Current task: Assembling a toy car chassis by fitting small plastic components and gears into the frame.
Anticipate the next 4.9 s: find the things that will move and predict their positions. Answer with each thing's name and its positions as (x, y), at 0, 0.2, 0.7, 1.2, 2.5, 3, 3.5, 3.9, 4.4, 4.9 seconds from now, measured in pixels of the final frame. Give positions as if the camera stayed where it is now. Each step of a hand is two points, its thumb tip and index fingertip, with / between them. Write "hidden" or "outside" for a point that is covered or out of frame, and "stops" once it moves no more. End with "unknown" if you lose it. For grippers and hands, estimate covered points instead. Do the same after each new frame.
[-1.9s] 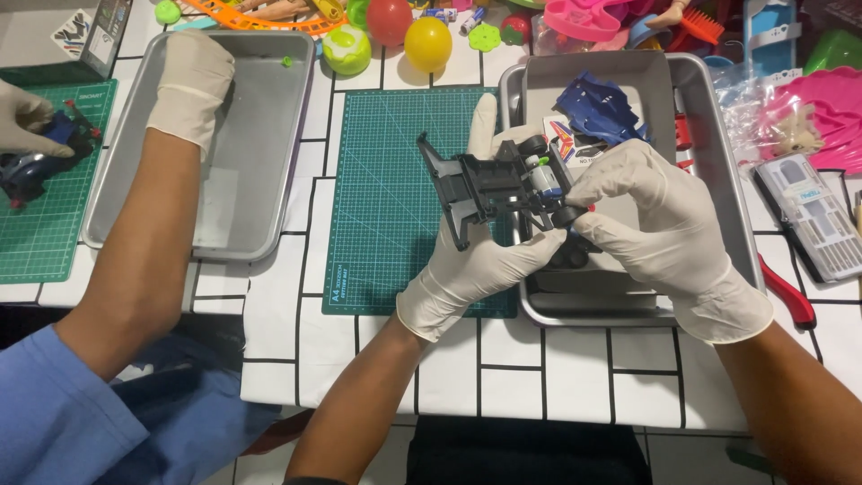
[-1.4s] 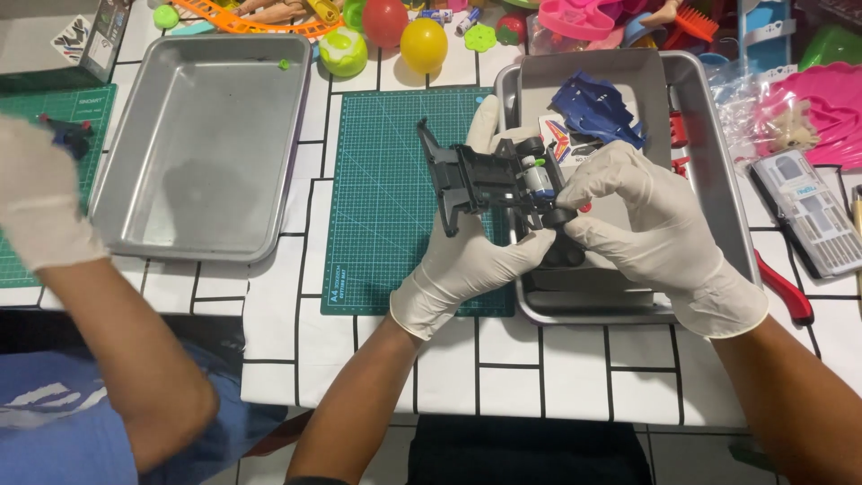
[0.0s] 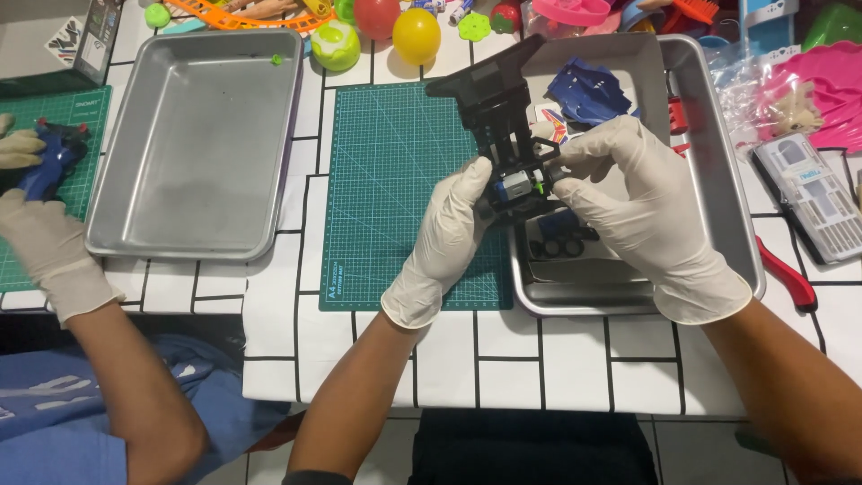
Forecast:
black toy car chassis: (504, 132) (504, 134) (511, 136) (506, 151) (502, 142) (493, 141) (459, 128) (475, 129) (498, 123) (499, 129)
left hand: (485, 161)/(527, 151) (485, 159)/(533, 140) (491, 162)/(532, 150) (538, 199)/(537, 160) (533, 184)/(532, 159) (524, 178)/(515, 159) (491, 169)/(475, 135) (503, 180)/(495, 128) (506, 180)/(494, 115) (494, 187)/(466, 117)
right hand: (559, 182)/(569, 157) (556, 184)/(564, 155) (562, 179)/(564, 174) (570, 163)/(575, 182) (572, 169)/(564, 135) (591, 142)/(577, 128) (561, 188)/(590, 202) (563, 195)/(596, 221) (567, 196)/(589, 214) (571, 204)/(578, 216)

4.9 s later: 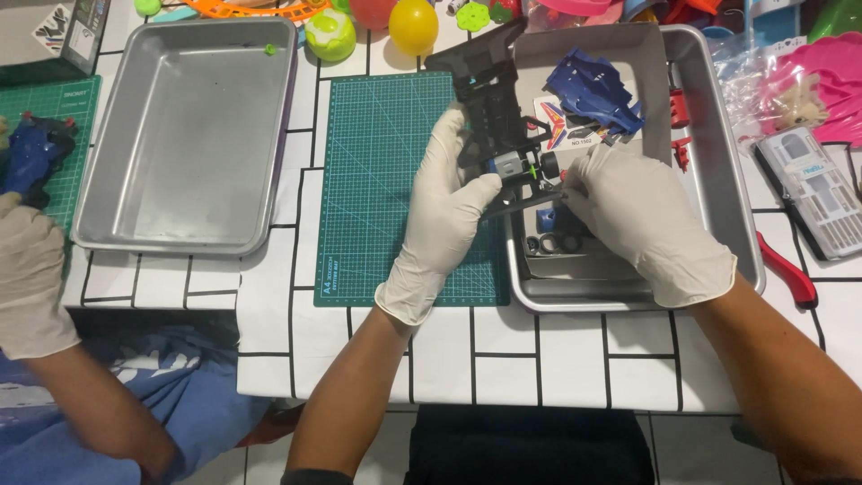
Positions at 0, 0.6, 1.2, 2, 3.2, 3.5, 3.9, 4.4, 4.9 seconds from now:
small black plastic clip: (587, 228) (587, 228) (587, 228) (583, 225) (596, 175) (594, 169) stops
left hand: (493, 181)/(465, 108) (497, 155)/(452, 78) (511, 161)/(465, 78) (512, 165)/(468, 83) (504, 166)/(462, 88) (504, 166)/(462, 84) (502, 167)/(465, 82) (499, 168)/(472, 84) (499, 168)/(472, 85)
right hand: (571, 198)/(578, 210) (604, 163)/(605, 165) (601, 171)/(604, 177) (588, 222)/(605, 235) (594, 190)/(609, 189) (595, 185)/(590, 192) (603, 176)/(611, 169) (594, 183)/(601, 175) (605, 179)/(607, 171)

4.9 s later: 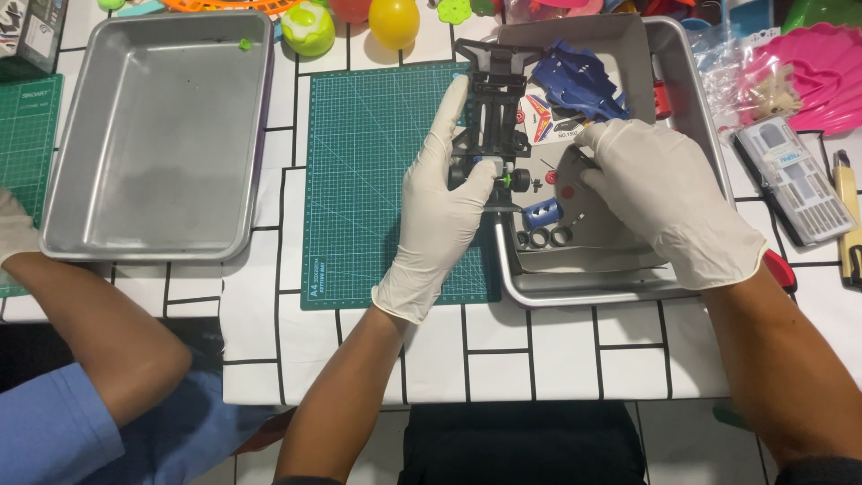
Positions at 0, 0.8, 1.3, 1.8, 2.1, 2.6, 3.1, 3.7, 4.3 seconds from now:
black toy car chassis: (494, 125) (492, 130) (495, 140) (494, 137) (486, 138) (479, 133) (481, 132) (494, 142) (514, 142)
small black plastic clip: (585, 158) (579, 145) (566, 120) (568, 134) (566, 154) (564, 154) (555, 173) (559, 171) (546, 171)
left hand: (490, 163)/(460, 78) (497, 166)/(449, 76) (499, 172)/(453, 86) (501, 169)/(446, 82) (499, 172)/(442, 94) (494, 169)/(439, 89) (491, 167)/(439, 83) (500, 171)/(466, 97) (522, 190)/(538, 162)
right hand: (593, 171)/(595, 163) (582, 161)/(585, 145) (587, 133)/(579, 111) (579, 152)/(586, 130) (585, 164)/(591, 166) (587, 167)/(590, 171) (578, 187)/(564, 200) (580, 186)/(572, 185) (565, 164)/(559, 146)

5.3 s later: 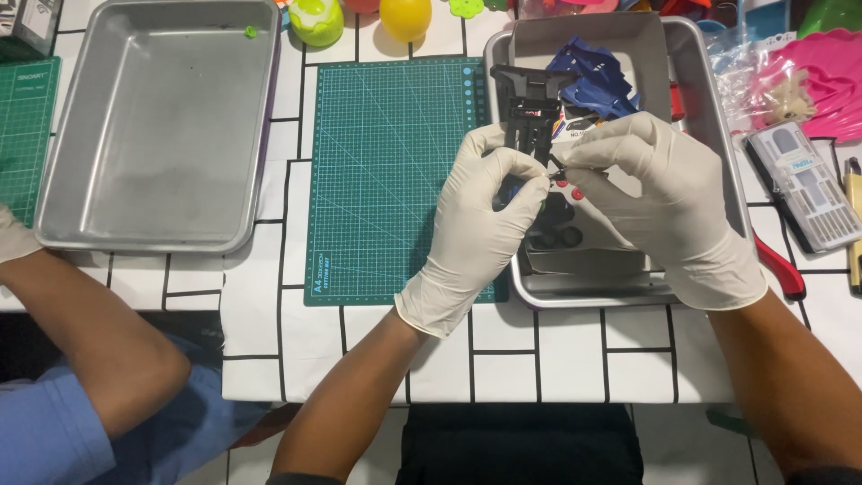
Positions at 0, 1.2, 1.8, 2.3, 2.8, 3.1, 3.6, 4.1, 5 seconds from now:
black toy car chassis: (529, 137) (565, 172) (558, 176) (546, 195) (544, 197) (547, 207) (550, 210) (540, 198) (505, 183)
small black plastic clip: (556, 164) (566, 144) (561, 155) (549, 169) (579, 166) (581, 168) (584, 171) stops
left hand: (539, 181)/(542, 183) (567, 210)/(526, 101) (561, 200)/(510, 103) (533, 173)/(533, 156) (524, 168)/(524, 158) (535, 180)/(536, 171) (537, 182)/(541, 171) (521, 167)/(522, 159) (483, 145)/(478, 141)
right hand: (567, 163)/(573, 156) (587, 138)/(593, 139) (588, 152)/(578, 155) (566, 166)/(572, 162) (575, 154)/(593, 152) (556, 170)/(583, 165) (557, 170)/(584, 170) (615, 130)/(625, 140) (611, 143)/(610, 135)

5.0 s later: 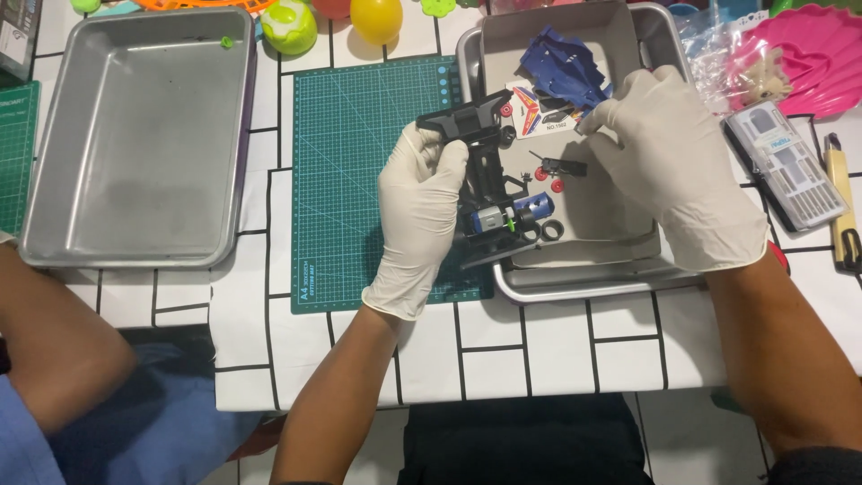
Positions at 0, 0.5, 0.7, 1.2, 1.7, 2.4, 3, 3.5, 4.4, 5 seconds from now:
black toy car chassis: (482, 182) (472, 178) (474, 178) (470, 180) (460, 175) (453, 172) (457, 173) (457, 171) (456, 176) (454, 177)
small black plastic clip: (564, 167) (569, 144) (570, 145) hidden hidden hidden hidden hidden hidden hidden
thin metal axle: (536, 155) (536, 155) (536, 155) (536, 155) (532, 139) hidden hidden hidden (519, 134) (515, 129)
left hand: (458, 145)/(452, 141) (446, 139)/(439, 136) (446, 138)/(439, 137) (439, 149)/(441, 140) (431, 143)/(432, 133) (427, 138)/(432, 129) (432, 136)/(434, 134) (431, 139)/(436, 131) (439, 144)/(435, 138) (436, 137)/(433, 141)
right hand: (589, 134)/(588, 126) (578, 155)/(593, 138) (575, 158)/(592, 144) (572, 176)/(583, 162) (552, 157)/(551, 147) (510, 108)/(507, 100) (514, 106)/(509, 114) (512, 110)/(505, 107) (533, 149)/(536, 157) (537, 130)/(566, 154)

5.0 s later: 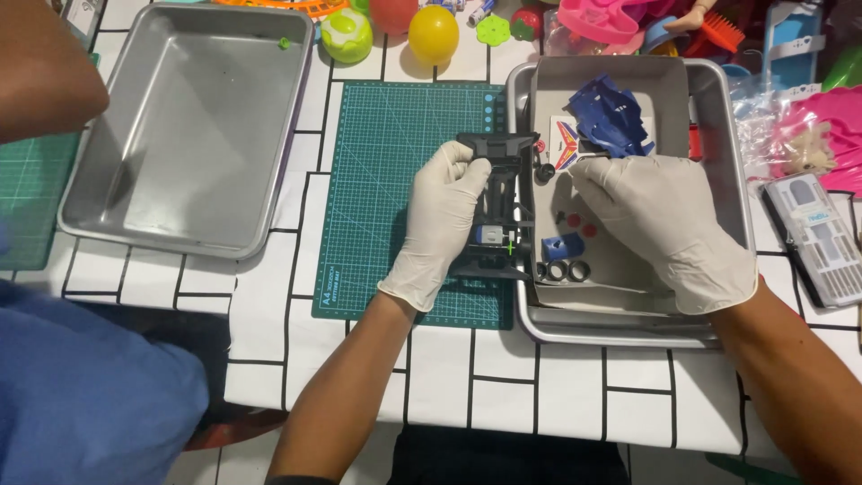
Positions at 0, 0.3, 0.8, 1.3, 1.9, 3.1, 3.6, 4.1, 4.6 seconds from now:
black toy car chassis: (497, 206) (504, 206) (504, 208) (505, 205) (506, 203) (511, 208) (509, 209) (510, 209) (514, 214)
small black wheel: (544, 172) (544, 172) (544, 172) (544, 172) (564, 183) (580, 174) (578, 174) hidden hidden
left hand: (485, 164)/(483, 167) (492, 164)/(487, 166) (493, 165)/(487, 169) (492, 166)/(490, 166) (486, 167)/(490, 161) (493, 167)/(495, 158) (492, 169)/(493, 160) (492, 173)/(492, 164) (500, 176)/(494, 170)
right hand: (587, 172)/(613, 200) (598, 183)/(616, 211) (597, 213)/(604, 241) (594, 210)/(590, 209) (581, 199)/(578, 178) (569, 222)/(565, 210) (571, 228)/(570, 214) (573, 216)/(571, 200) (572, 199)/(566, 190)

